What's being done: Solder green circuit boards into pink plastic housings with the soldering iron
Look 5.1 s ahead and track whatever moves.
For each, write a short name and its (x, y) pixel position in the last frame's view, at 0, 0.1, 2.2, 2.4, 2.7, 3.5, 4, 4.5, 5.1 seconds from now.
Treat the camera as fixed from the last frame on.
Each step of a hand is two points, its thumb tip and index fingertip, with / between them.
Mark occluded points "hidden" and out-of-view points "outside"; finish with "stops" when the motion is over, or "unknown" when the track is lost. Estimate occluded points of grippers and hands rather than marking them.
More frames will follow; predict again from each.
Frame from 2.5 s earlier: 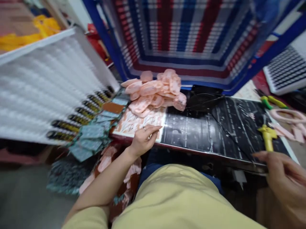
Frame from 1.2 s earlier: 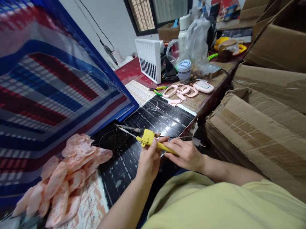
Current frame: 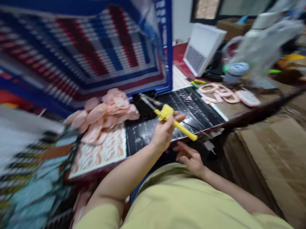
yellow soldering iron: (167, 114) (165, 116) hidden hidden hidden (128, 128) (113, 122) (112, 122) (124, 138)
pink plastic housing: hidden hidden hidden hidden hidden (141, 142) (132, 144) stops
green circuit board with wires: hidden hidden hidden hidden hidden (101, 141) (118, 138) (124, 136) (121, 152)
left hand: (174, 114)/(176, 115) (178, 114)/(181, 116) outside outside outside/(7, 215) (82, 144)/(85, 148) (102, 140)/(104, 141) (116, 146)/(113, 145) (117, 138)/(120, 141)
right hand: (184, 157)/(178, 145) (181, 141)/(183, 124) unknown

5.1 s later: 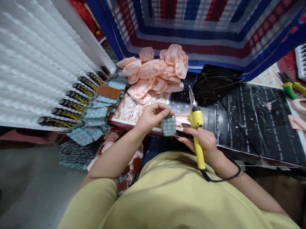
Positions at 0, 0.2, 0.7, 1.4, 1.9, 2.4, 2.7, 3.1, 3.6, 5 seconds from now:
yellow soldering iron: (197, 120) (208, 112) (223, 115) (224, 147) (220, 146) (234, 145) (226, 143) (235, 140) (223, 145) (228, 143)
pink plastic housing: (182, 123) (187, 123) (191, 124) stops
green circuit board with wires: (169, 126) (164, 128) (168, 132) (172, 135) stops
left hand: (173, 110)/(169, 112) (182, 115)/(176, 114) (185, 123)/(183, 124) stops
right hand: (181, 136)/(185, 129) (191, 133)/(194, 123) (199, 133)/(205, 122) (223, 155)/(234, 148) (221, 154)/(228, 156) (232, 154)/(238, 154) (226, 152)/(238, 142) (241, 142)/(246, 139) (226, 155)/(235, 154) (231, 153)/(240, 152)

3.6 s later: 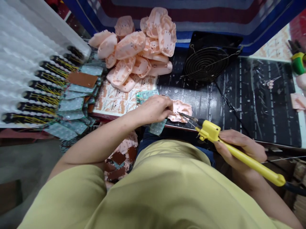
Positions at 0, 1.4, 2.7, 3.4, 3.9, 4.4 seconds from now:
yellow soldering iron: (211, 132) (215, 130) hidden (210, 124) (210, 125) (229, 122)

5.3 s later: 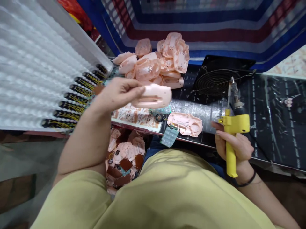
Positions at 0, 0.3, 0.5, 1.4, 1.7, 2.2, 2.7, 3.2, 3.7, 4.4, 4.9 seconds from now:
yellow soldering iron: (235, 125) (238, 125) (237, 124) (192, 94) (195, 99) (243, 116) (250, 142) (231, 140) (238, 140) (234, 135) (238, 133)
pink plastic housing: hidden (190, 105) (191, 104) (189, 106) (191, 112) (195, 115) stops
right hand: (217, 132)/(217, 134) (220, 132)/(219, 135) (218, 131)/(218, 134) (194, 106)/(186, 102) (196, 113)/(190, 109) (221, 139)/(227, 124) (248, 152)/(264, 142) (228, 150)/(240, 152) (237, 151)/(247, 154) (230, 146)/(243, 146) (238, 145)/(250, 147)

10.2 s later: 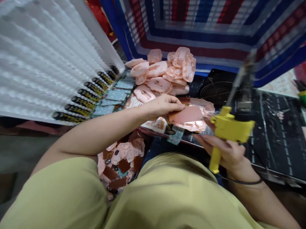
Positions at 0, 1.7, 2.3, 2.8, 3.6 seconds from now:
yellow soldering iron: (231, 128) hidden (228, 143) (229, 143) (253, 144)
brown-backed circuit board: (185, 115) (182, 101) stops
left hand: (190, 109)/(182, 113) (188, 119)/(187, 121) (189, 122)/(186, 122) (190, 122)/(186, 123) (189, 119)/(188, 120)

